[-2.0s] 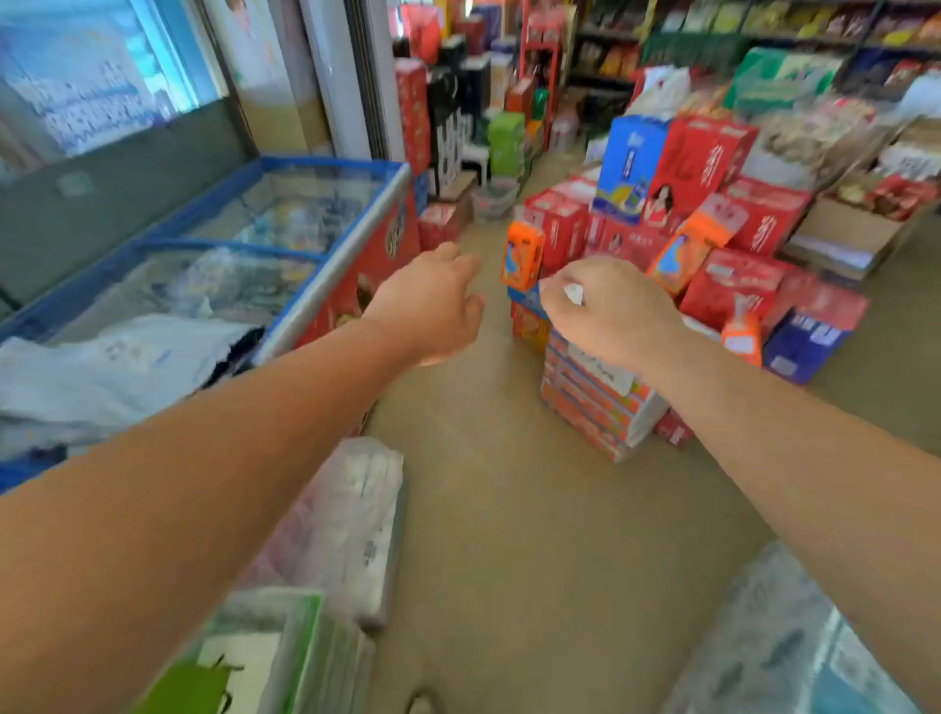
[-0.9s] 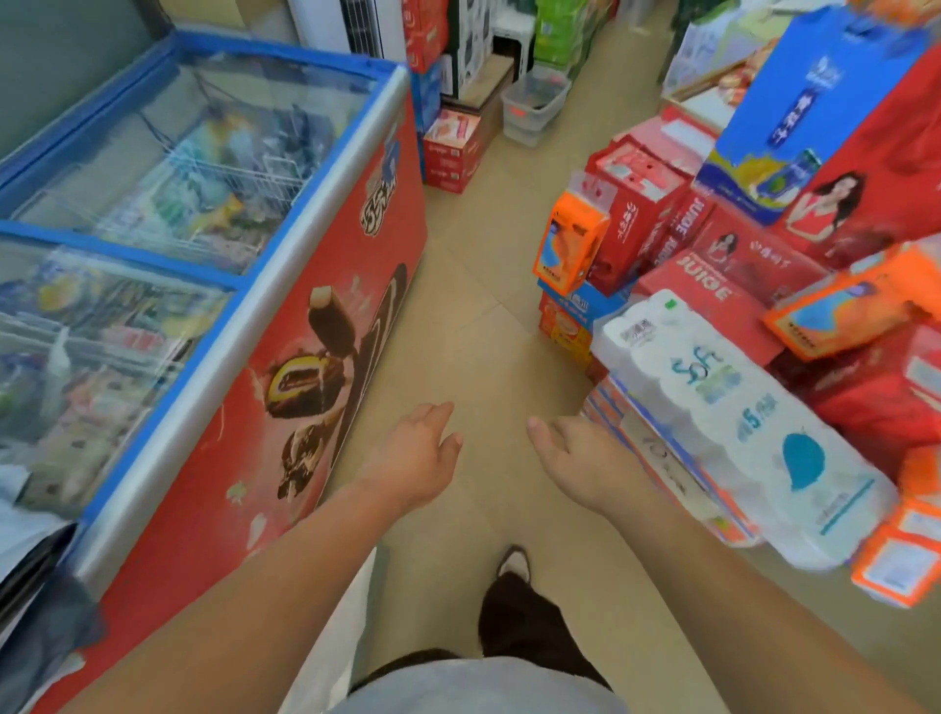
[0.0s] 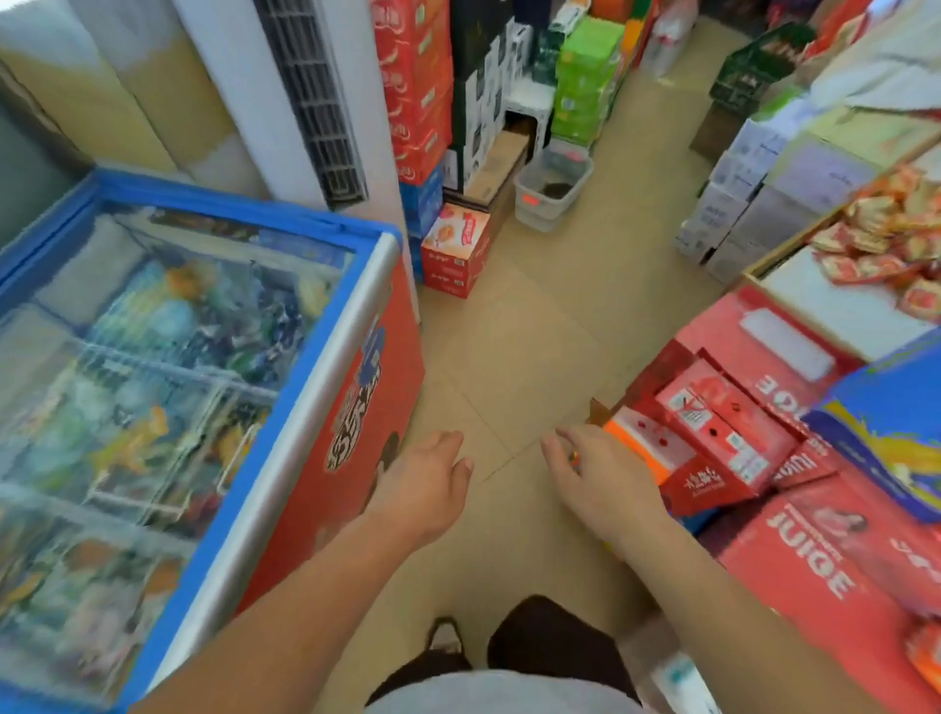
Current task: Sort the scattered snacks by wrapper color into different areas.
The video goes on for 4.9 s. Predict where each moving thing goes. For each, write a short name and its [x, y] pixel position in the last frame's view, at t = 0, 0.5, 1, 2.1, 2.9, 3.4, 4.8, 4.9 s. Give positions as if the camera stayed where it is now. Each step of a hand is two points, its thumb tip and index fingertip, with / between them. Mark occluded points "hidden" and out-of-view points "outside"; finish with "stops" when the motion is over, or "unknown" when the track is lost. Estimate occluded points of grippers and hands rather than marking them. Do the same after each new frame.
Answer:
left hand: [462, 463]/[452, 452] [535, 254]/[525, 251] [568, 142]/[563, 144] [817, 67]/[813, 79] outside outside outside outside
right hand: [546, 439]/[552, 442] [595, 249]/[598, 256] [628, 168]/[630, 184] [843, 88]/[837, 103] outside/[937, 142] outside outside outside

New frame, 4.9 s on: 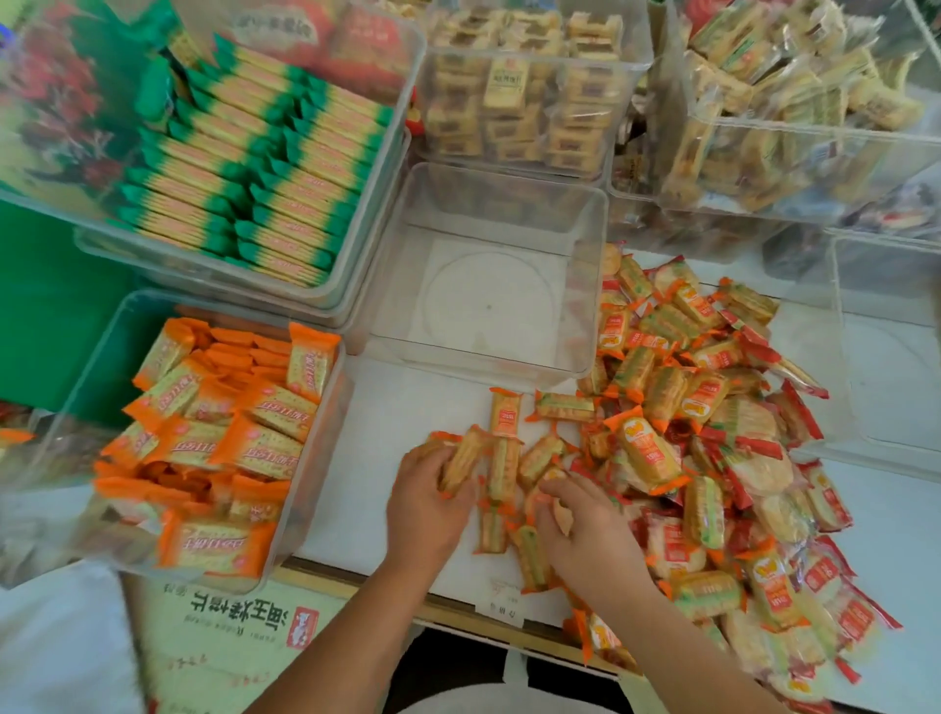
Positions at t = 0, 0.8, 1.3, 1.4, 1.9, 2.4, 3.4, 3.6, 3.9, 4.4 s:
orange-wrapped biscuit packet: [463, 459] [423, 448] [412, 456] stops
orange packet with green print: [503, 468] [503, 468] [503, 468] [430, 477] [381, 536] stops
orange packet with green print: [531, 556] [485, 518] [485, 512] [477, 512] hidden hidden [447, 536] stops
orange-wrapped biscuit packet: [504, 414] [504, 414] [504, 414] [504, 414] [504, 414] [447, 421] [385, 410] stops
orange packet with green print: [540, 458] [540, 458] [540, 458] [540, 458] [540, 458] [498, 454] [432, 445] [432, 445] [432, 445] hidden
orange-wrapped biscuit packet: hidden hidden [534, 485] [534, 485] [541, 480] [525, 502] [475, 461] stops
orange packet with green print: [565, 408] [565, 408] [565, 408] [565, 408] [565, 408] [565, 408] [548, 403] [538, 411] [458, 420] [438, 440]
red-wrapped round cracker packet: hidden hidden [510, 500] [510, 500] [510, 500] [510, 500] [510, 500] [510, 500] [535, 501] [564, 503]
left hand: [466, 481]/[458, 457] [430, 514]/[431, 467] [441, 548]/[450, 498] [452, 558]/[458, 506] [466, 501]/[472, 464] [485, 498]/[487, 451] [434, 514]/[429, 478] [432, 516]/[429, 480] [431, 523]/[433, 490] [539, 526]/[540, 469]
right hand: [536, 506]/[535, 485] [483, 511]/[500, 468] [485, 514]/[497, 489] [471, 518]/[483, 494] [512, 508]/[509, 494] [519, 544]/[518, 497] [560, 436]/[558, 408] [551, 428]/[548, 404] [442, 435]/[462, 412] [617, 569]/[628, 552]

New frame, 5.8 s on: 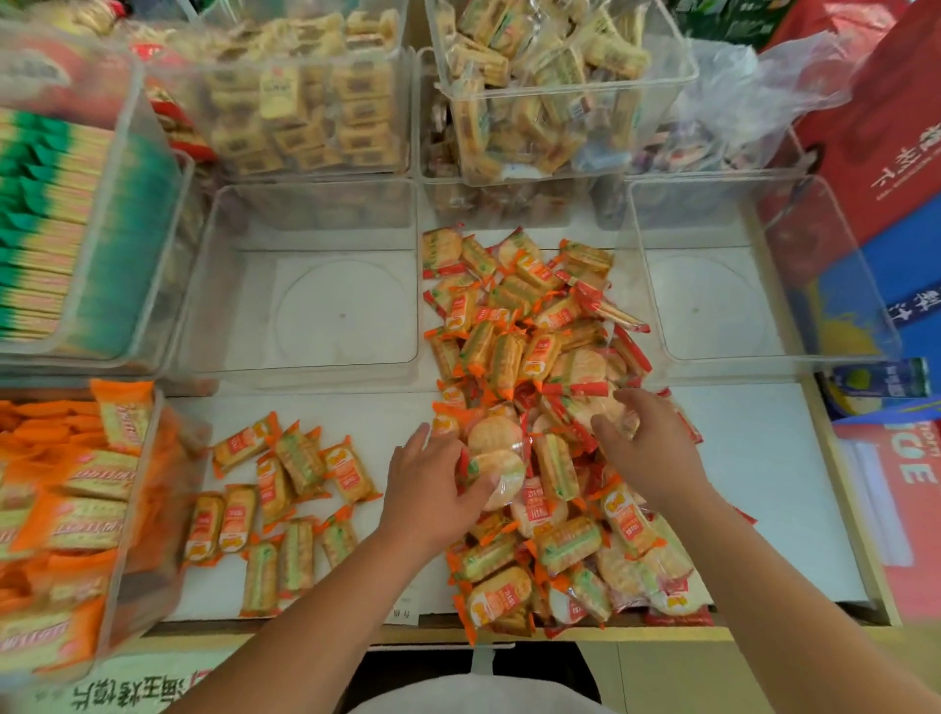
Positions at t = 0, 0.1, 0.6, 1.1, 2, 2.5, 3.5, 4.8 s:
red-wrapped round cracker packet: [496, 468] [500, 456] [490, 435] [661, 507] [775, 412] stops
red-wrapped round cracker packet: hidden hidden hidden [673, 447] [658, 441] [629, 457] [822, 504] [791, 468]
left hand: [497, 470]/[468, 459] [504, 467]/[475, 459] [496, 434]/[468, 417] [677, 499]/[633, 453] [671, 468]/[643, 437] [640, 470]/[609, 438] [841, 516]/[804, 498] [663, 579]/[649, 578]
right hand: [598, 415]/[613, 396] [594, 405]/[607, 398] [626, 425]/[645, 394] [715, 489]/[708, 477] [812, 401]/[828, 392] [649, 416]/[671, 403] [895, 559]/[880, 546] [742, 547]/[764, 508]

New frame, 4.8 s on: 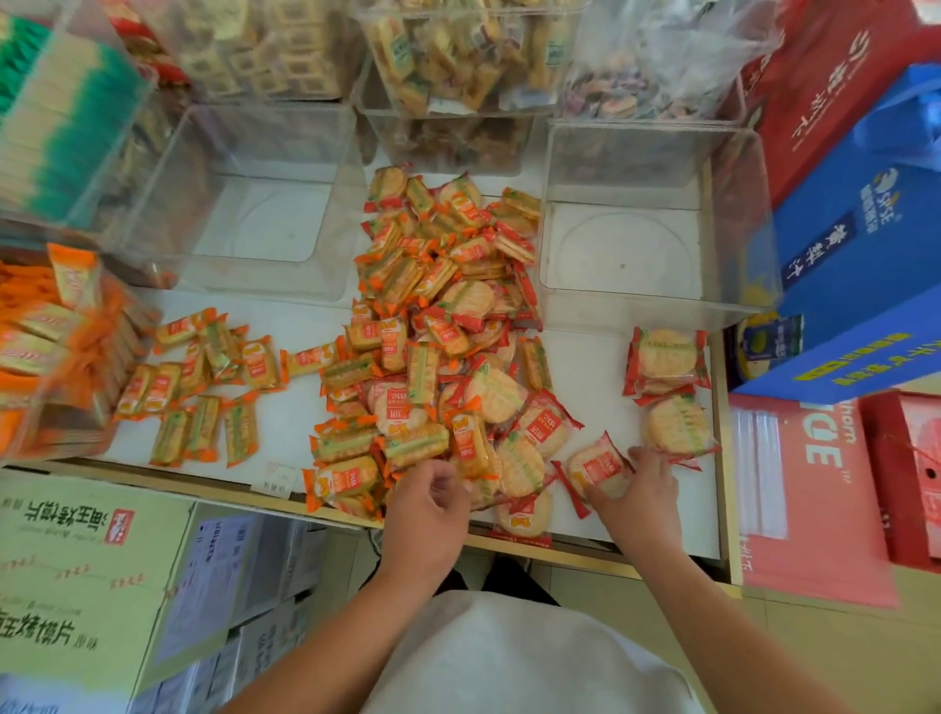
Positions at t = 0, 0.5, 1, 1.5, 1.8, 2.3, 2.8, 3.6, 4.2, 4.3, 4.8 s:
bunch of orange snack packets: [416, 445] [420, 444] [319, 449] [330, 473] [326, 438] [313, 412] [267, 373] [157, 353] [154, 352] [163, 355] [173, 368]
bunch of orange snack packets: [470, 445] [465, 432] [452, 407] [401, 389] [405, 382] [352, 388] [305, 359] [206, 332] [230, 349] [247, 353] [247, 348]
orange-wrapped biscuit packet: [312, 358] [312, 358] [312, 358] [312, 358] [312, 358] [312, 358] [312, 358] [301, 342] [293, 330] [299, 323] [244, 327]
left hand: [470, 476]/[459, 473] [408, 478]/[416, 442] [326, 472]/[311, 451] [341, 491]/[325, 468] [340, 454]/[312, 439] [334, 429]/[308, 409] [281, 383]/[260, 363] [140, 350]/[138, 350] [144, 376]/[130, 358] [160, 384]/[152, 365] [153, 430]/[160, 406]
right hand: [586, 480]/[623, 452] [453, 450]/[478, 422] [431, 414]/[448, 403] [382, 383]/[416, 365] [372, 386]/[429, 343] [326, 411]/[343, 367] [277, 376]/[287, 337] [154, 338]/[205, 315] [257, 330]/[281, 325] [264, 336]/[285, 331] [236, 333]/[237, 310]

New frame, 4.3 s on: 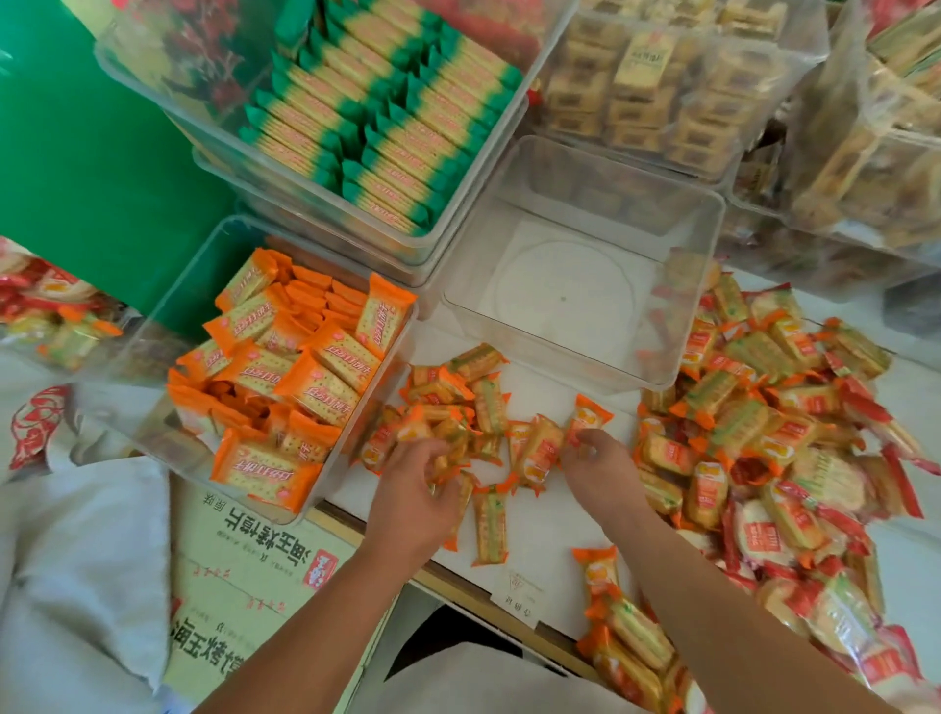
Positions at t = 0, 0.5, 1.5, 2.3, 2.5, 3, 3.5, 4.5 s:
bunch of orange snack packets: [535, 450] [515, 431] [519, 452] [519, 452] [519, 452] [519, 452] [519, 452] hidden
orange-wrapped biscuit packet: [584, 423] [515, 404] [528, 411] stops
handful of orange snack packets: [635, 633] [635, 633] [635, 633] [640, 634] [648, 629] [731, 598] [750, 568] [496, 479]
pair of orange snack packets: hidden hidden [636, 490] [636, 490] [636, 490] [636, 490] [639, 501] [454, 405]
left hand: [456, 474]/[446, 445] [430, 519]/[431, 484] [510, 586]/[519, 548] [638, 678]/[647, 591] [656, 663]/[646, 586] [768, 680]/[749, 598] [612, 525]/[636, 473] [445, 444]/[427, 390]
right hand: [568, 444]/[575, 433] [522, 420]/[518, 386] [608, 570]/[602, 550] outside/[725, 693] outside/[728, 676] [754, 644]/[754, 583] [762, 576]/[790, 555] [493, 456]/[524, 455]

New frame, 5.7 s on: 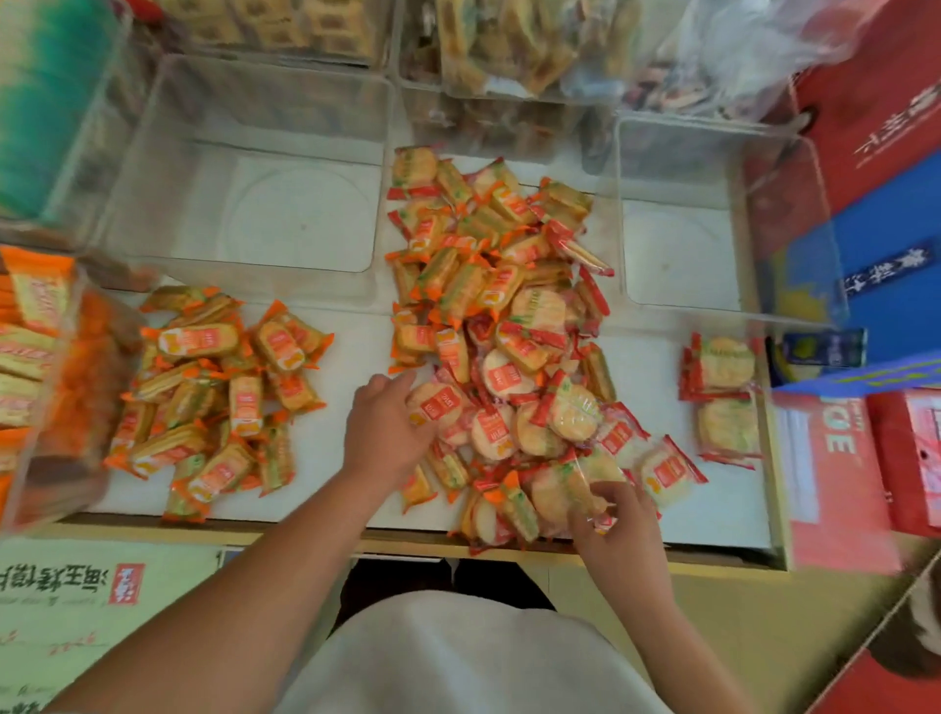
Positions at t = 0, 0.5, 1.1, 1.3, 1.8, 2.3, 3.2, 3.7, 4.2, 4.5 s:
red-wrapped round cracker packet: [666, 471] [666, 471] [666, 471] [666, 471] [666, 471] [666, 471] [666, 471] [664, 486] [646, 497] [662, 494]
red cracker packets with green print: [576, 489] [597, 486] [699, 502] [746, 522] [762, 509] [779, 504] stops
red-wrapped round cracker packet: hidden [511, 516] [597, 519] [597, 519] [597, 519] [597, 519] [597, 519] [594, 517] [589, 507] [610, 463]
red-wrapped round cracker packet: [572, 411] [572, 411] [581, 416] [592, 417] [675, 450] [735, 415] stops
left hand: [437, 418]/[414, 387] [532, 535]/[530, 517] [589, 430]/[568, 399] [599, 433]/[596, 410] [700, 470]/[682, 426] [761, 425]/[741, 398] [639, 460]/[618, 418] [625, 526]/[600, 497] [624, 520]/[605, 500] [646, 479]/[621, 454]
right hand: [573, 510]/[591, 488] [577, 491]/[615, 456] [686, 497]/[708, 487] [736, 517]/[756, 512] [761, 494]/[771, 482] [798, 466]/[791, 450] [723, 481]/[719, 461] [680, 515]/[671, 480] [673, 495]/[667, 472] [690, 522]/[690, 501]

